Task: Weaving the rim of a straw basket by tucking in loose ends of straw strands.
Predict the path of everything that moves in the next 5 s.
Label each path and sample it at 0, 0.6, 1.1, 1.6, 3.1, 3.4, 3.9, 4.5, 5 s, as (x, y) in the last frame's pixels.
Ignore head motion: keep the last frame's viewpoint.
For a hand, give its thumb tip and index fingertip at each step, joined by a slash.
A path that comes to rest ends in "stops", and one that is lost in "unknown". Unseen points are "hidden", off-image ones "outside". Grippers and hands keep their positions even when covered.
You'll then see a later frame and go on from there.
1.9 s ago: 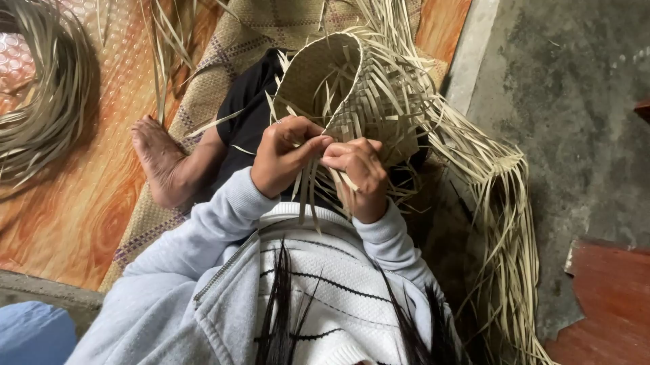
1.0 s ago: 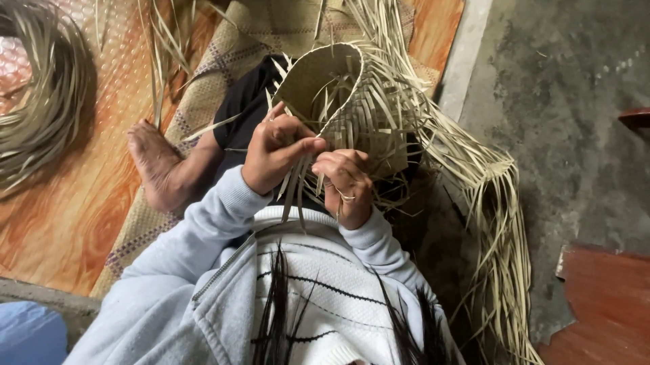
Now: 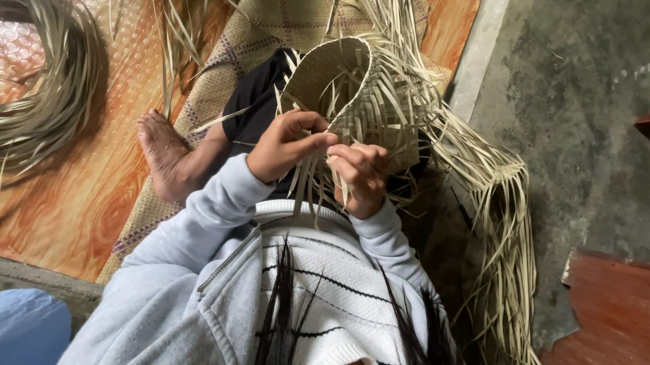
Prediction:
left hand: (332, 140)/(329, 142) (335, 135)/(329, 135) (336, 135)/(328, 136) (343, 133)/(339, 130) (332, 140)/(329, 145) (330, 137)/(336, 145) (329, 138)/(335, 145) (333, 138)/(336, 149) (339, 157)/(336, 145)
right hand: (329, 160)/(327, 159) (329, 155)/(329, 158) (332, 163)/(317, 162) (333, 161)/(332, 156) (345, 163)/(343, 154) (337, 159)/(342, 146) (338, 158)/(340, 149) (351, 151)/(351, 148) (352, 145)/(353, 151)

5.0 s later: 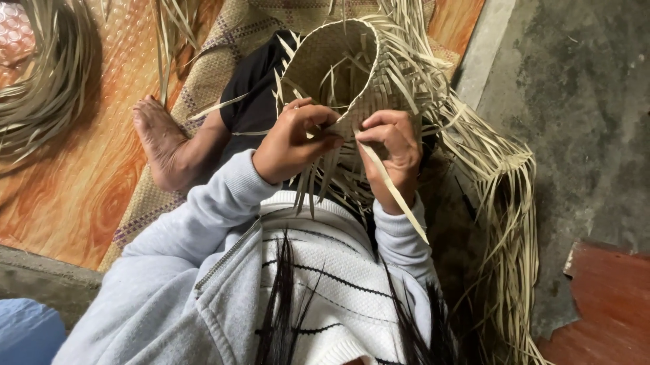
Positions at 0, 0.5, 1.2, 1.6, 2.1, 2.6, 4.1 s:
woven straw basket: (352, 93) (323, 75) (360, 103) (366, 104) (365, 102) (363, 105) (359, 103)
left hand: (341, 144)/(338, 132) (276, 150)/(278, 133) (350, 135)/(341, 138) (351, 127)/(344, 132) (347, 124)/(341, 130) (341, 129)/(340, 131) (337, 110)/(336, 123)
right hand: (355, 132)/(356, 138) (328, 139)/(309, 140) (347, 163)/(344, 161) (343, 153)/(350, 156) (334, 158)/(342, 164) (342, 163)/(340, 153) (318, 185)/(310, 180)

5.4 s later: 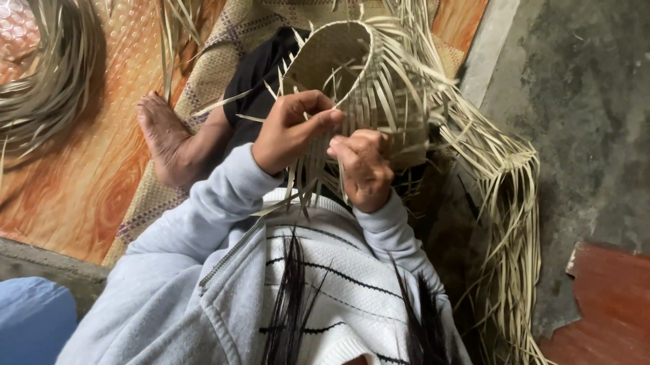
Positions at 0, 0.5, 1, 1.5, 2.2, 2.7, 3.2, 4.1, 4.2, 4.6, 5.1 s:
woven straw basket: (353, 95) (356, 97) (348, 101) (341, 106) (337, 117) (325, 110) (311, 117) (331, 111) (329, 110) stops
left hand: (341, 117)/(339, 123) (345, 121)/(337, 128) (338, 131)/(336, 125) (330, 139)/(331, 128) (327, 149)/(328, 144) (333, 154)/(331, 152) (338, 156)/(336, 152) (330, 138)/(324, 151) (335, 147)/(329, 148) (338, 137)/(331, 148) (325, 128)/(319, 156)
right hand: (328, 151)/(325, 146) (344, 185)/(341, 176) (379, 111)/(384, 95) (390, 116)/(389, 106) (368, 155)/(376, 141) (354, 135)/(364, 128) (344, 139)/(349, 126) (359, 141)/(370, 124) (367, 127)/(373, 125) (363, 121)/(370, 123) (374, 106)/(376, 99)

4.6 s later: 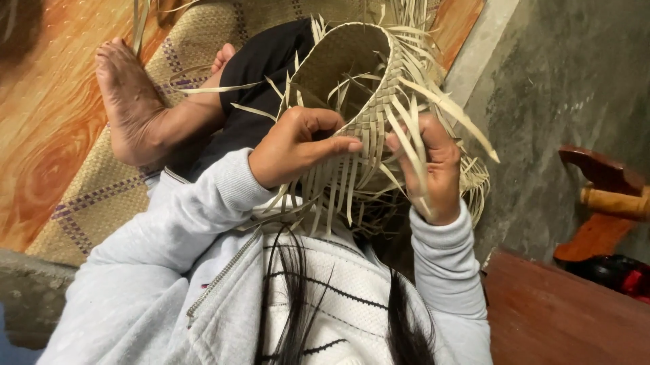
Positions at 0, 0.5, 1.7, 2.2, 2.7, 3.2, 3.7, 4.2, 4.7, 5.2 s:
woven straw basket: (345, 109) (352, 108) (362, 106) (357, 105) (359, 102) (365, 97) (375, 96) (373, 91) (396, 96) (458, 120)
left hand: (358, 147)/(344, 155) (348, 135)/(331, 162) (361, 122)/(348, 143) (335, 161)/(341, 147) (328, 145)/(330, 138) (320, 84)/(331, 112) (341, 130)/(340, 121) (343, 99)/(333, 114) (280, 43)/(264, 35) (404, 91)/(427, 43)
right hand: (386, 136)/(391, 138) (399, 122)/(401, 114) (409, 120)/(409, 123) (397, 174)/(403, 164) (330, 162)/(338, 171) (326, 154)/(332, 168) (341, 145)/(346, 153) (334, 141)/(333, 140) (351, 145)/(363, 154) (470, 177)/(470, 179)

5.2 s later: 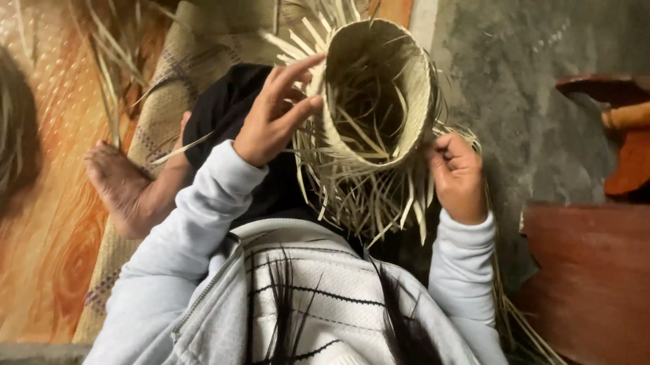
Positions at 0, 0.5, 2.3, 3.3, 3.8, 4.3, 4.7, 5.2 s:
woven straw basket: (374, 112) (452, 120) (315, 17) outside outside outside (346, 90) (354, 124)
left hand: (322, 105)/(321, 59) (427, 148)/(433, 110) unknown
right hand: (429, 152)/(428, 155) (429, 156)/(441, 131) (304, 72)/(302, 77) (384, 37)/(397, 11) (311, 176)/(310, 154) (325, 107)/(319, 105) (449, 134)/(450, 113) (372, 59)/(372, 48)

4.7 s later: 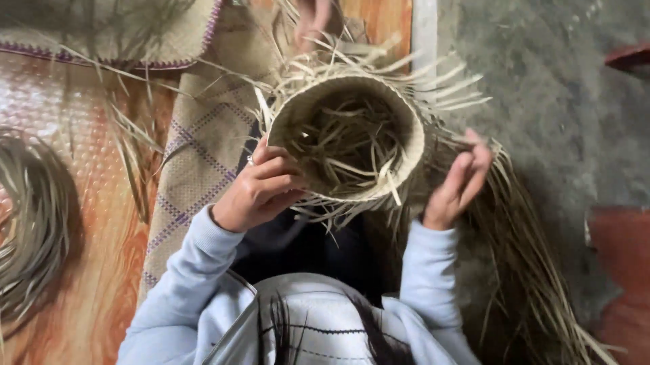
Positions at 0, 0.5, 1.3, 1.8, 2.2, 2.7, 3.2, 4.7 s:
woven straw basket: (347, 140) (363, 165) (327, 199) (327, 230) (340, 188) (310, 151) (308, 155) (354, 190)
left hand: (310, 192)/(308, 188) (332, 204)/(329, 200) (313, 139)/(314, 134) (293, 162)/(305, 148) (288, 198)/(297, 151) (243, 98)/(259, 113) (294, 155)/(305, 144) (238, 151)/(245, 139)
right hand: (465, 152)/(464, 131) (372, 105)/(367, 97) (338, 133)/(340, 131) (326, 154)/(320, 150) (397, 105)/(398, 97) (461, 215)/(465, 204) (485, 196)/(481, 195) (415, 253)/(403, 247)

